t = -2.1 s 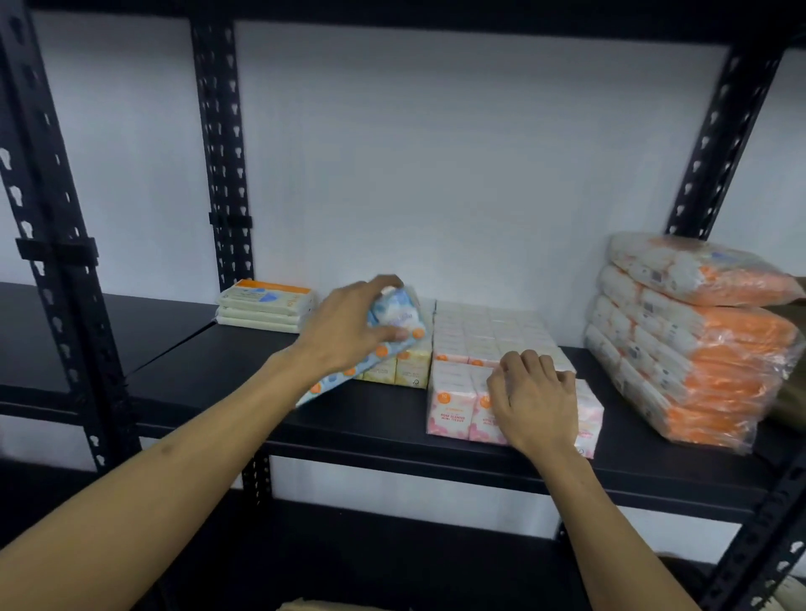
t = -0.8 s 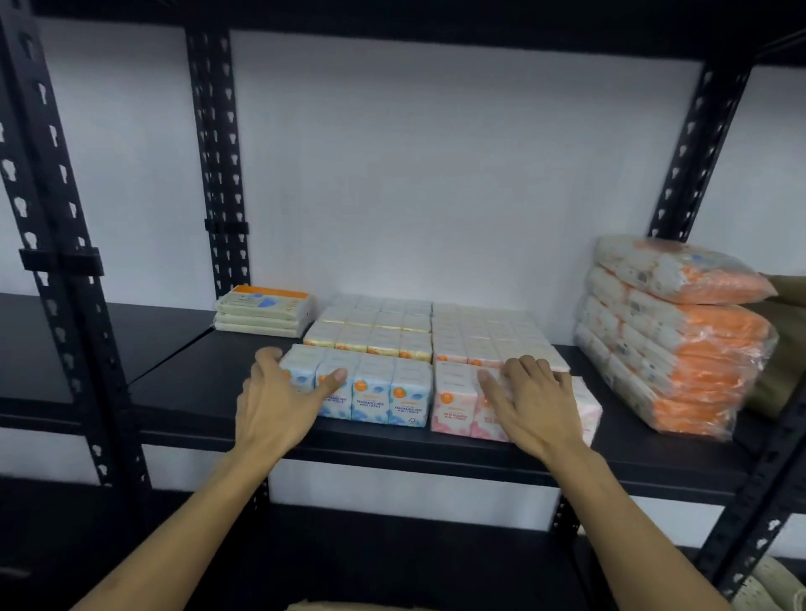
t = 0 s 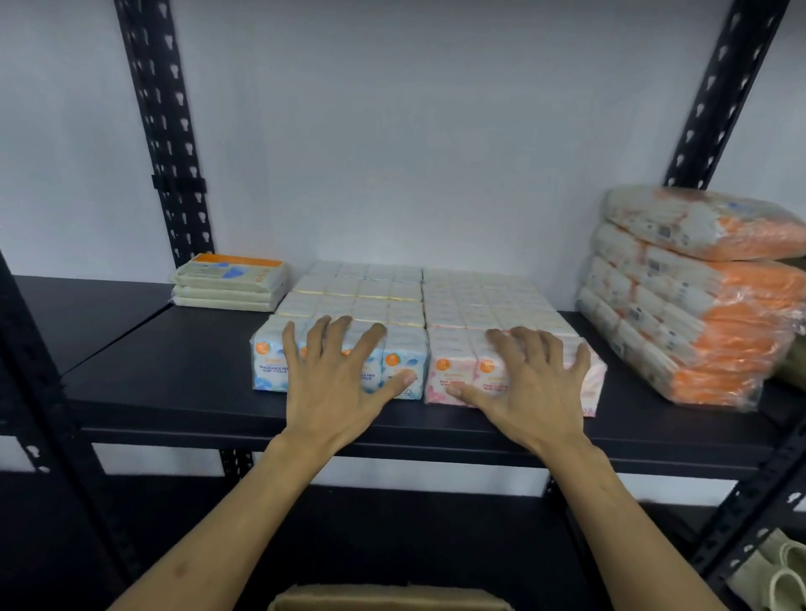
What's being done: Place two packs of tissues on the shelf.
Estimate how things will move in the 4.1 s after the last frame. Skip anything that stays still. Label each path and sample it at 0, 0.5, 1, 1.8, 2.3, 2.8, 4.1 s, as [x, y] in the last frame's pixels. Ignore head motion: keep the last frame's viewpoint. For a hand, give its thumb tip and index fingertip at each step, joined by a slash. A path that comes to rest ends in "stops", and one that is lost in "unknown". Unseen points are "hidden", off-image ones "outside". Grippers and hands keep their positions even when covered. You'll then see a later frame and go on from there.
left hand: [405, 375]/[376, 336] [399, 339]/[377, 305] [389, 317]/[373, 293] [404, 291]/[383, 274] [412, 302]/[392, 282] [412, 278]/[394, 271] unknown
right hand: [455, 383]/[490, 338] [471, 352]/[500, 315] [474, 321]/[489, 303] [467, 291]/[482, 274] [450, 305]/[467, 289] [473, 278]/[485, 276] unknown

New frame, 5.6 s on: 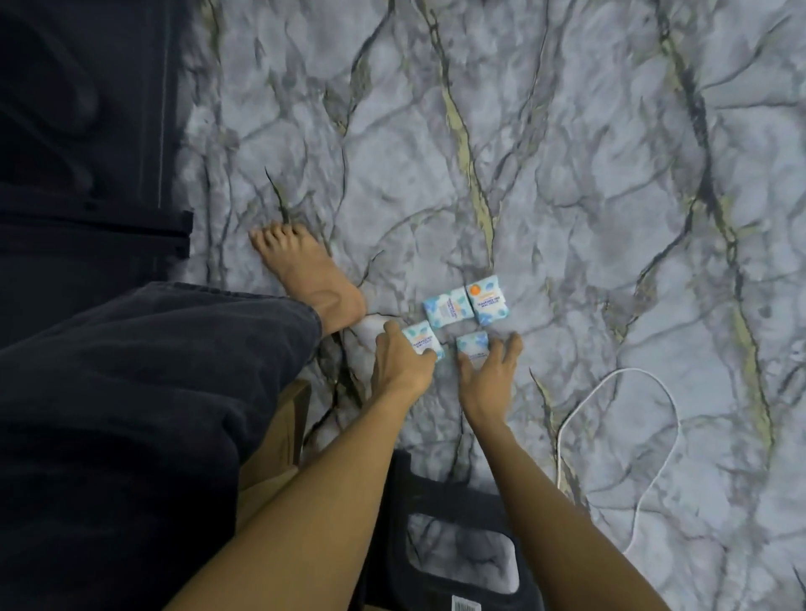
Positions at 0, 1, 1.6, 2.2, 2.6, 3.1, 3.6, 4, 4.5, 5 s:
small blue tissue packet: [422, 340] [425, 303] hidden hidden hidden hidden hidden hidden hidden hidden
small blue tissue packet: [472, 343] [468, 311] hidden hidden hidden hidden hidden hidden hidden hidden
left hand: [425, 350]/[398, 330] [416, 283]/[399, 280] unknown
right hand: [461, 353]/[487, 339] [441, 317]/[472, 312] unknown

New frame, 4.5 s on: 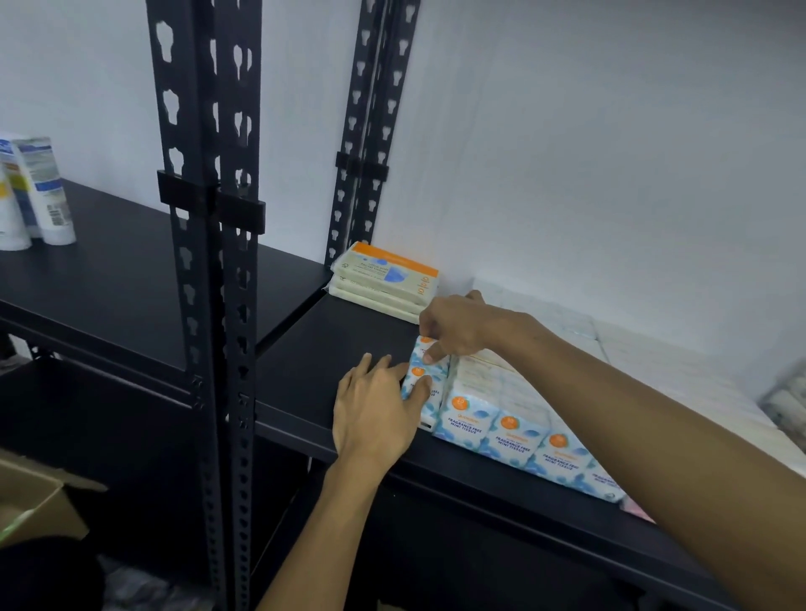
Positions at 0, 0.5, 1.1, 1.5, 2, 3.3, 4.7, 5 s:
small blue tissue packet: [424, 396] [421, 400] [421, 399] [422, 418] stops
left hand: [424, 373]/[410, 360] [397, 373]/[389, 340] [409, 368]/[402, 351] [615, 424]/[606, 374] unknown
right hand: [419, 355]/[423, 333] [408, 389]/[430, 359] [500, 366]/[501, 332] outside unknown

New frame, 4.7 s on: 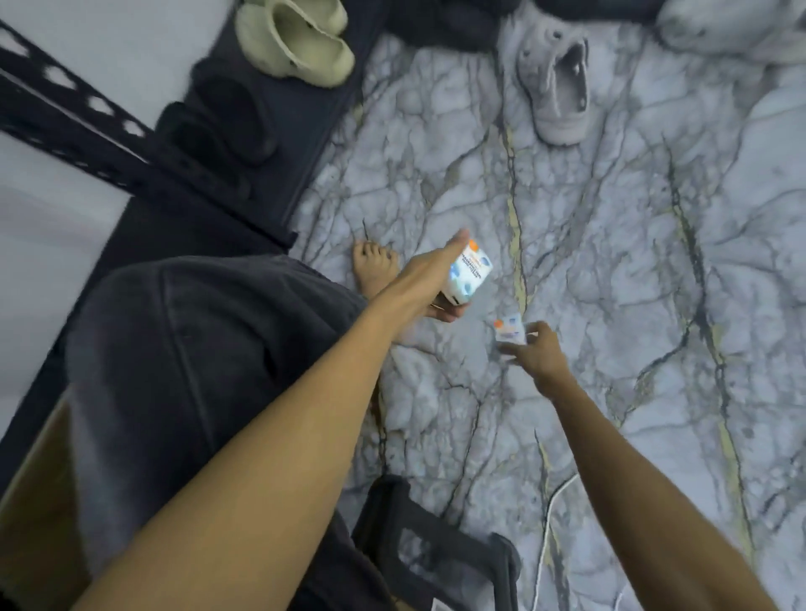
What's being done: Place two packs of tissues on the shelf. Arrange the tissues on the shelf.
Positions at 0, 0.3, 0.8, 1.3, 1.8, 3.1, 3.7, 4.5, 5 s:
small blue tissue packet: [466, 272] [329, 243] outside hidden hidden hidden hidden hidden hidden
small blue tissue packet: [510, 331] [394, 271] hidden hidden hidden hidden hidden hidden hidden
left hand: [468, 236]/[467, 277] [328, 245]/[332, 253] outside unknown
right hand: [499, 350]/[521, 335] [394, 272]/[406, 232] outside unknown

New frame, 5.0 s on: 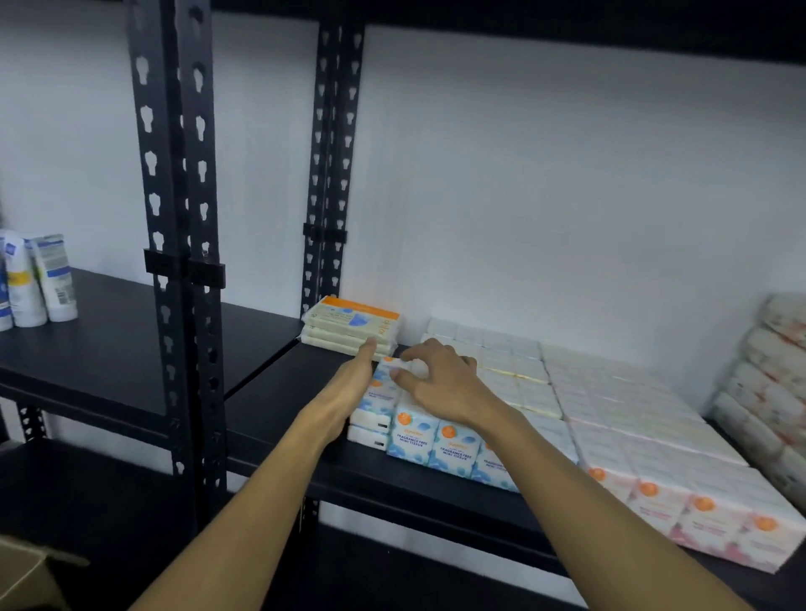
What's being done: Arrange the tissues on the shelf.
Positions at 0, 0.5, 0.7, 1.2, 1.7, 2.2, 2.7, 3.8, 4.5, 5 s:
stack of orange and white tissue packs: [768, 391] [768, 391] [768, 391] outside outside outside outside outside outside outside
left hand: [374, 337]/[386, 354] [605, 358]/[585, 338] outside/[778, 392] outside outside outside outside outside outside outside
right hand: [392, 363]/[397, 352] [744, 449]/[738, 411] outside outside outside outside outside outside outside outside

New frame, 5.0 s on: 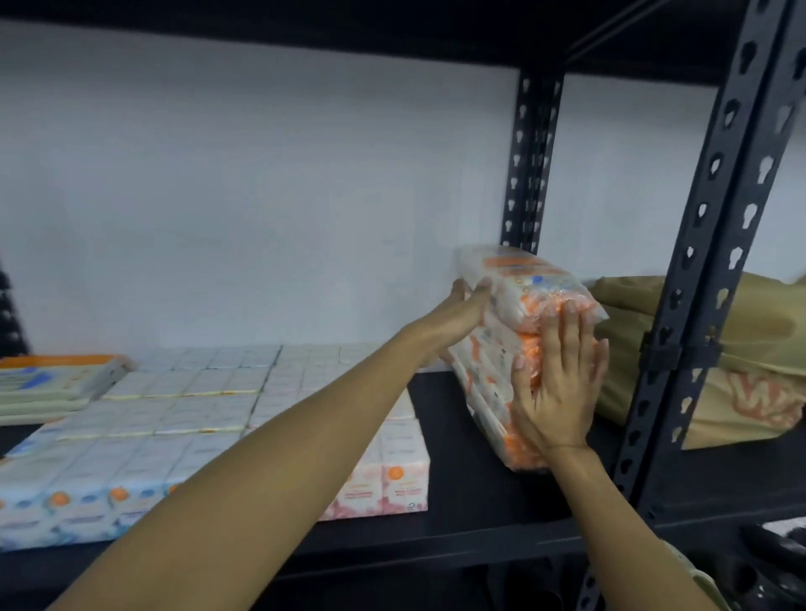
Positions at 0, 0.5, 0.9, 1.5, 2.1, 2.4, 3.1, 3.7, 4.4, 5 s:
stack of flat cream wipe packs with orange edge: [57, 387] [57, 387] [57, 387] [57, 387] [57, 387] [57, 387] [100, 385] [110, 389] [115, 385] [117, 385]
left hand: [493, 277]/[465, 274] [240, 385]/[246, 383] [189, 417]/[185, 392] [225, 394]/[212, 368] [233, 393]/[224, 368] [190, 382]/[190, 351] outside outside outside outside
right hand: [525, 351]/[556, 308] [389, 386]/[399, 363] [304, 409]/[336, 381] [285, 388]/[317, 362] [283, 386]/[311, 364] [265, 388]/[299, 358] [46, 393]/[61, 362] [54, 403]/[62, 373] [73, 415]/[63, 369] [70, 415]/[59, 370]

